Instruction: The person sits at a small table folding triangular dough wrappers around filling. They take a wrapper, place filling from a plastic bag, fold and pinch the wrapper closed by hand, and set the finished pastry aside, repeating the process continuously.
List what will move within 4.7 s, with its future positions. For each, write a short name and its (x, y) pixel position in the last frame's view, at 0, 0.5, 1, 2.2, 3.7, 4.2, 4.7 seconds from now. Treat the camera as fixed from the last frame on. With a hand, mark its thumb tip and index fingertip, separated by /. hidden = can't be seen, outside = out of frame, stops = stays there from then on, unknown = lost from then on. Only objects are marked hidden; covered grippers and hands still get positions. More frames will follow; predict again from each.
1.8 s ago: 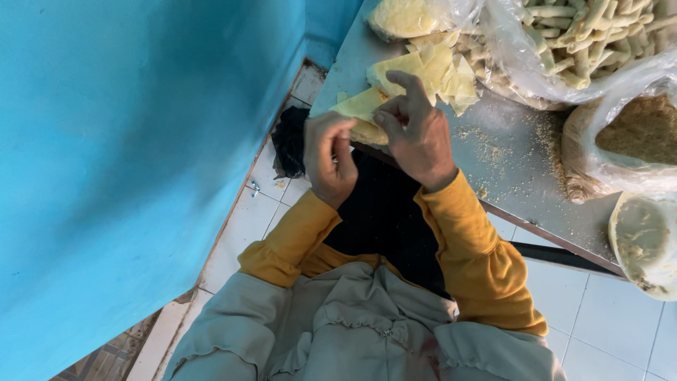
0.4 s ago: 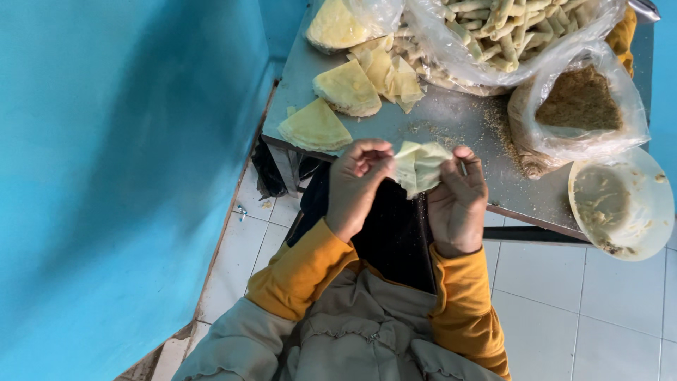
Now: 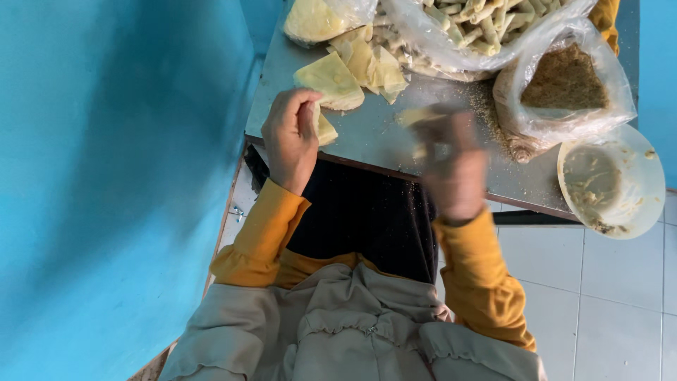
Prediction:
triangular yellow dough wrapper: (419, 119) (397, 142) (394, 148) (407, 153) (400, 154) (406, 154) (407, 151)
left hand: (312, 104)/(315, 95) (380, 177)/(376, 164) (377, 179)/(375, 160) (391, 175)/(391, 164) (381, 156)/(372, 148) (385, 149)/(378, 146) (393, 166)/(400, 152)
right hand: (432, 130)/(434, 117) (571, 235)/(582, 213) (584, 246)/(584, 235) (432, 145)/(402, 132) (399, 151)/(406, 140) (434, 156)/(439, 147) (436, 152)/(431, 130)

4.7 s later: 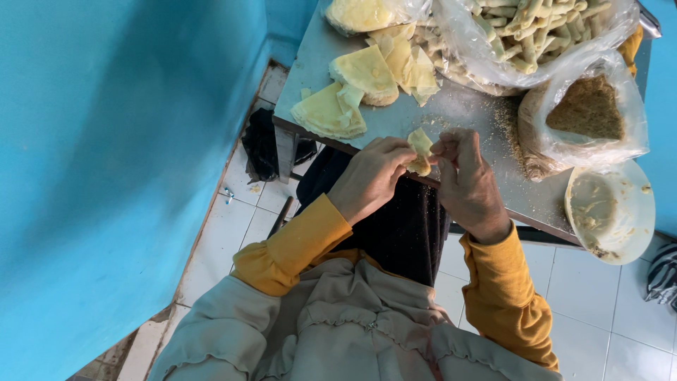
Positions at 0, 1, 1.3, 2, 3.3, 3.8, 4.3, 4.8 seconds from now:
triangular yellow dough wrapper: (419, 153) (416, 140) (416, 141) (417, 138) hidden hidden hidden hidden
thin pale triangular dough wrapper: (350, 102) (350, 102) (350, 102) (350, 102) (344, 103) (410, 134) (419, 145) (425, 158)
left hand: (403, 166)/(412, 154) (400, 160)/(406, 149) (408, 140)/(405, 136) (397, 156)/(397, 143) (318, 102)/(324, 84) (403, 127)/(406, 122) (397, 135)/(412, 123) (417, 147)/(406, 142)
right hand: (447, 159)/(447, 137) (425, 158)/(432, 144) (420, 149)/(426, 122) (426, 141)/(433, 127) (361, 107)/(372, 70) (428, 135)/(433, 104) (438, 143)/(441, 117) (442, 153)/(439, 127)

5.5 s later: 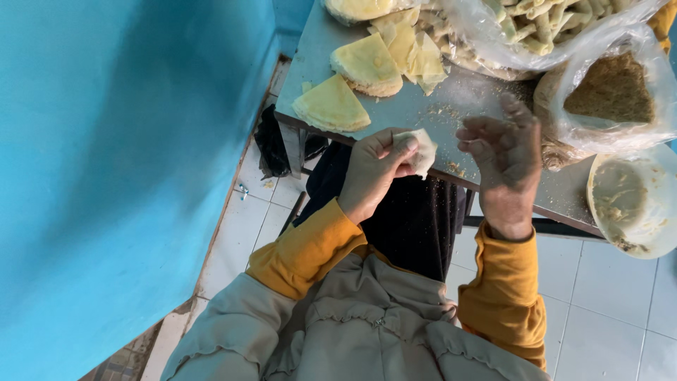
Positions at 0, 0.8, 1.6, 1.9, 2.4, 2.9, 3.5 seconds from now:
left hand: (412, 141)/(422, 138) (406, 151)/(394, 112) (382, 160)/(390, 147) (383, 159)/(391, 147) (396, 160)/(402, 148) (398, 164)/(405, 152) (402, 165)/(409, 151)
right hand: (470, 140)/(496, 99) (460, 137)/(477, 97) (580, 250)/(592, 226) (586, 242)/(590, 237) (469, 157)/(437, 132) (457, 136)/(433, 122) (444, 39)/(436, 39)

